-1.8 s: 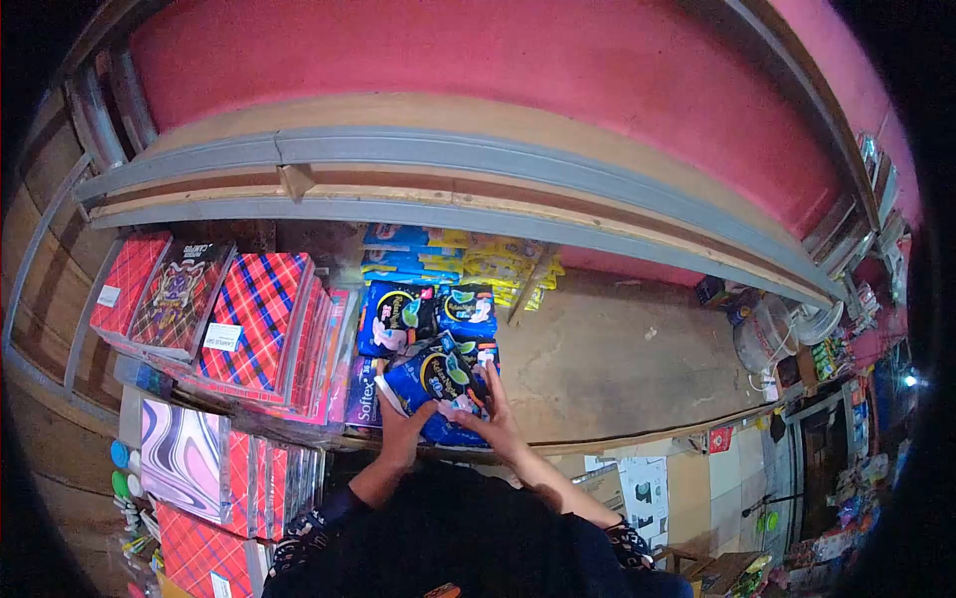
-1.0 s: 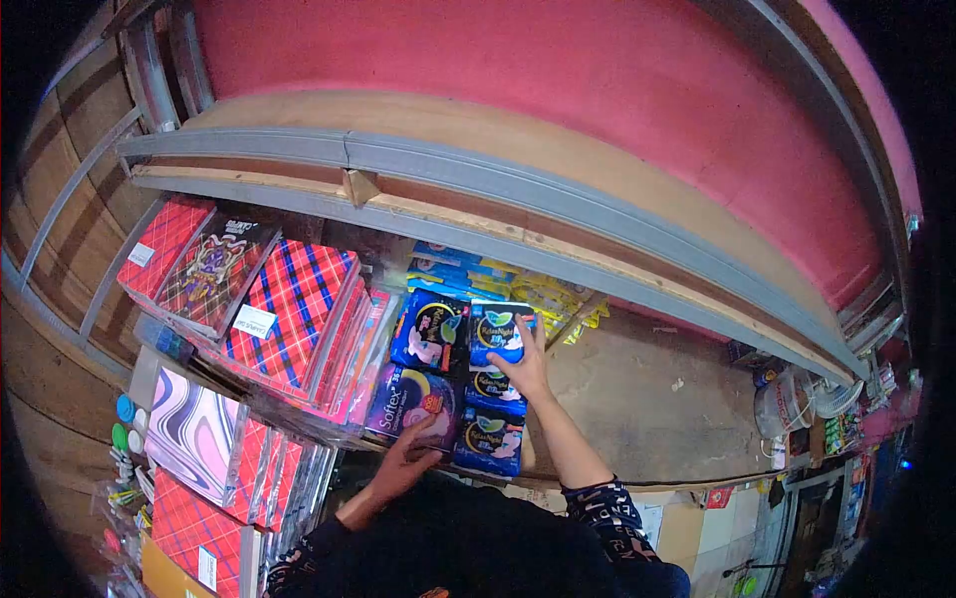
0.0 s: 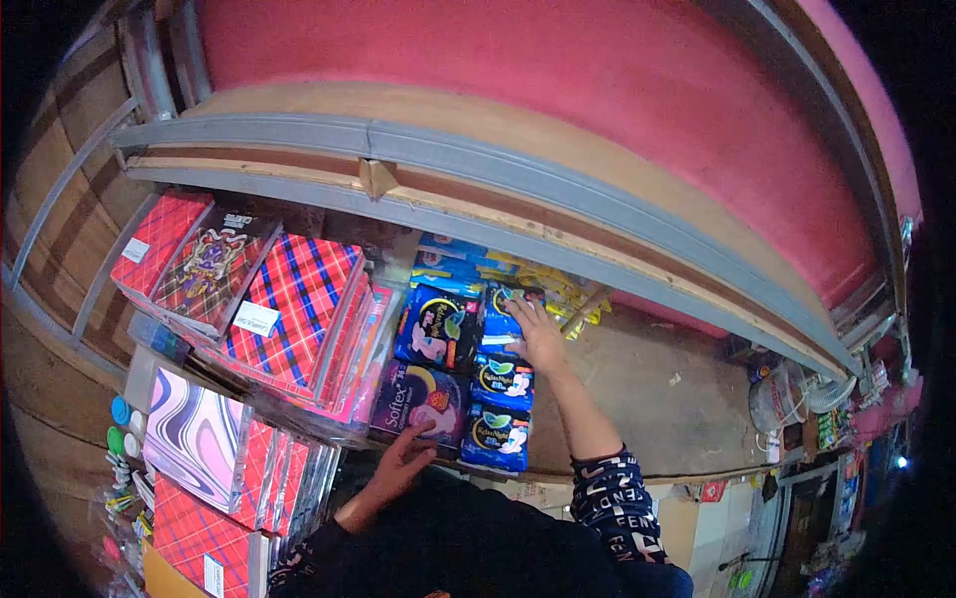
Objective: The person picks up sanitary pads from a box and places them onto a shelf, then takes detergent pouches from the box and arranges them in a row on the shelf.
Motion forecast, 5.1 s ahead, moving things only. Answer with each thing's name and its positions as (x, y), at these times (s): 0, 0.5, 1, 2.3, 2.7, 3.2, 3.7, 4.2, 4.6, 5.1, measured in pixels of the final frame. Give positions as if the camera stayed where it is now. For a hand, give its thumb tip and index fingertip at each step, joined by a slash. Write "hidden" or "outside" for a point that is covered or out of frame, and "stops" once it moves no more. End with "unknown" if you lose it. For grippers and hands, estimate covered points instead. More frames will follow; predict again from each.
left hand: (432, 455)/(430, 426) (503, 480)/(510, 457) outside outside outside outside outside outside outside outside
right hand: (509, 349)/(510, 301) (571, 461)/(597, 432) outside outside outside outside outside outside outside outside

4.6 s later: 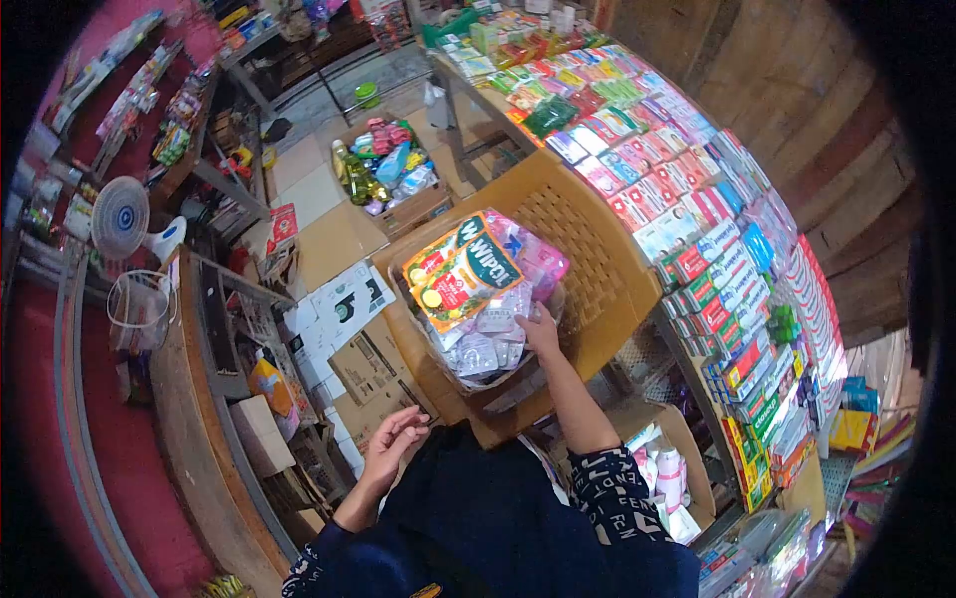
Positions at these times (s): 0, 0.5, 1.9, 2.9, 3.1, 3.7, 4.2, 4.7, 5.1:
green and white pouch: hidden hidden hidden hidden hidden (521, 334) (520, 335) (434, 389) (404, 424)
lilac Yumeda pouch: (505, 311) (505, 311) (505, 311) (508, 315) (518, 312) (458, 302) (463, 310) stops
lilac Yumeda pouch: hidden hidden hidden hidden (501, 311) (436, 277) stops
left hand: (412, 430)/(416, 409) (389, 445)/(390, 426) (404, 438)/(407, 418) (388, 449)/(390, 431) (381, 446)/(384, 430) (379, 437)/(380, 421) (398, 422)/(403, 407) (445, 412)/(426, 377) (413, 434)/(409, 422)
right hand: (514, 316)/(536, 298) (497, 318)/(502, 321) (531, 330)/(535, 311) (507, 325)/(525, 314) (507, 332)/(527, 322) (427, 305)/(436, 282) (529, 337)/(531, 323) (462, 397)/(458, 389) (522, 347)/(526, 337)

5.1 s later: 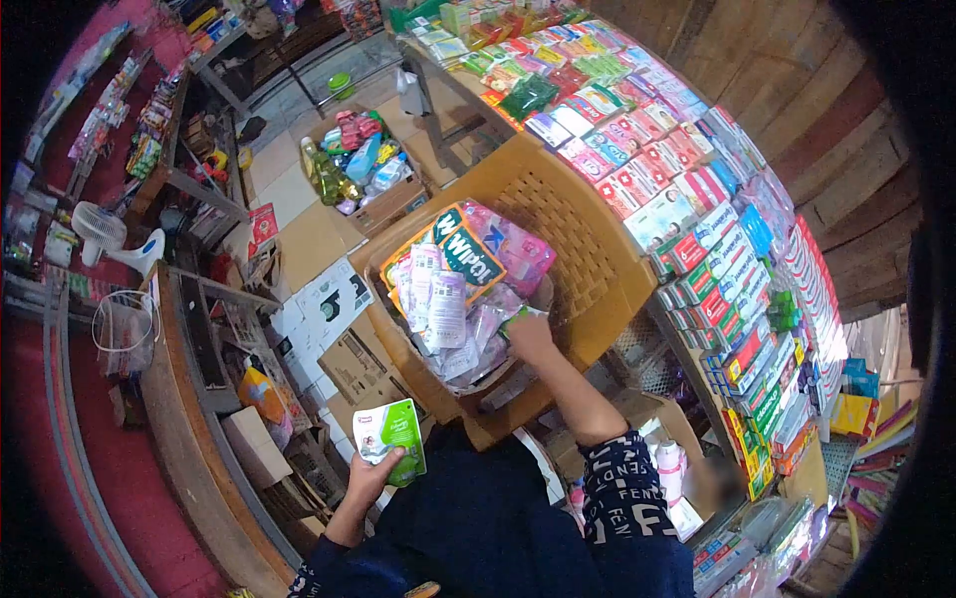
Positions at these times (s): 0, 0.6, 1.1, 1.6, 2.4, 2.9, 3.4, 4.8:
green and white pouch: (390, 440) (348, 474) (299, 554) outside outside outside outside outside
green and white pouch: (521, 318) (460, 330) (266, 558) outside outside stops
left hand: (400, 451)/(394, 437) (338, 480)/(362, 462) (284, 566)/(298, 528) outside outside outside outside outside
right hand: (510, 346)/(514, 335) (487, 323)/(477, 322) (289, 563)/(280, 570) outside outside outside outside outside

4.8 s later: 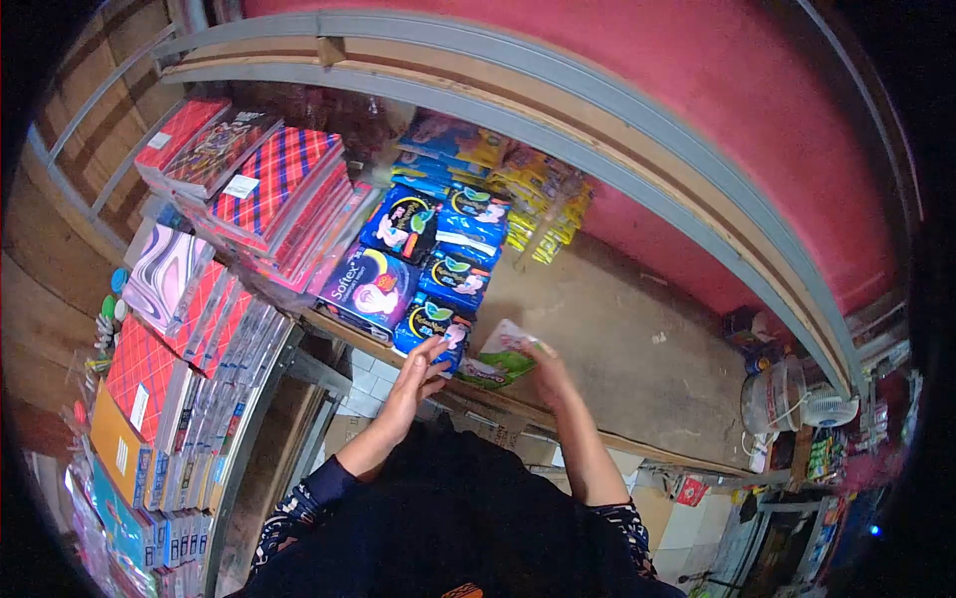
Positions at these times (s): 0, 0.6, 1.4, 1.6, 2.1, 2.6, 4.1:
left hand: (417, 353)/(438, 341) (403, 339)/(428, 335) (476, 365)/(495, 374) (518, 442)/(531, 448) outside outside outside
right hand: (522, 342)/(512, 341) (503, 339)/(492, 342) (590, 430)/(583, 419) (588, 516)/(583, 503) outside outside outside

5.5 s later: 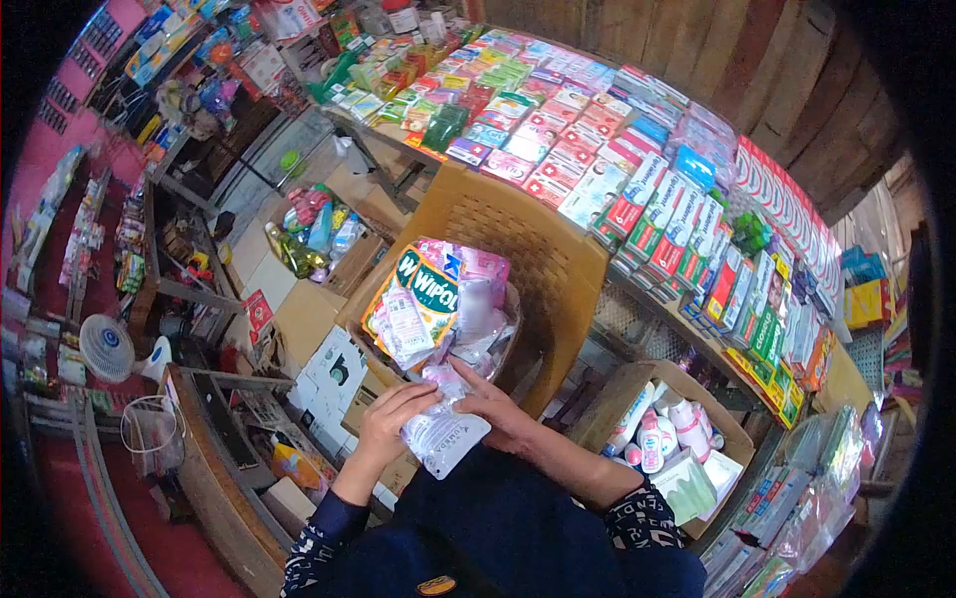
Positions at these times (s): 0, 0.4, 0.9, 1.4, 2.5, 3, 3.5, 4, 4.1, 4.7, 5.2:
lilac Yumeda pouch: (444, 395) (385, 439) (341, 544) outside outside outside outside outside outside stops
lilac Yumeda pouch: (445, 435) (343, 424) (320, 544) outside outside outside outside outside outside outside outside
left hand: (433, 421)/(437, 396) (367, 445)/(358, 429) (325, 560)/(324, 548) outside outside outside outside outside outside outside outside
right hand: (457, 402)/(452, 361) (419, 426)/(409, 408) (356, 558)/(343, 542) outside outside outside outside outside outside outside outside

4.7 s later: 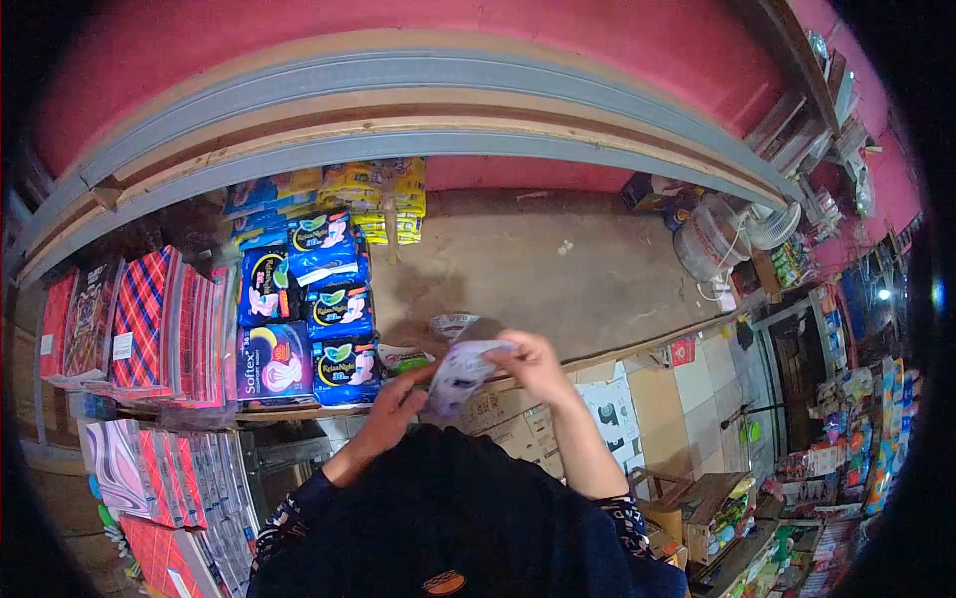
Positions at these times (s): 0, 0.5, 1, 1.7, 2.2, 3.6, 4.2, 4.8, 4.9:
lilac Yumeda pouch: (462, 375) (511, 363) (506, 360) (504, 361) stops
left hand: (426, 391)/(432, 369) (389, 390)/(404, 378) (374, 394)/(389, 380) (367, 382)/(381, 370) (437, 380)/(448, 375) (671, 596)/(666, 595) outside/(685, 589) (661, 586)/(653, 584) (660, 585)/(651, 583)
right hand: (486, 358)/(484, 353) (522, 356)/(519, 357) (513, 359)/(514, 355) (506, 366)/(506, 340) (553, 392)/(564, 361) (647, 589)/(660, 593) outside (640, 583)/(655, 579) (645, 583)/(656, 579)

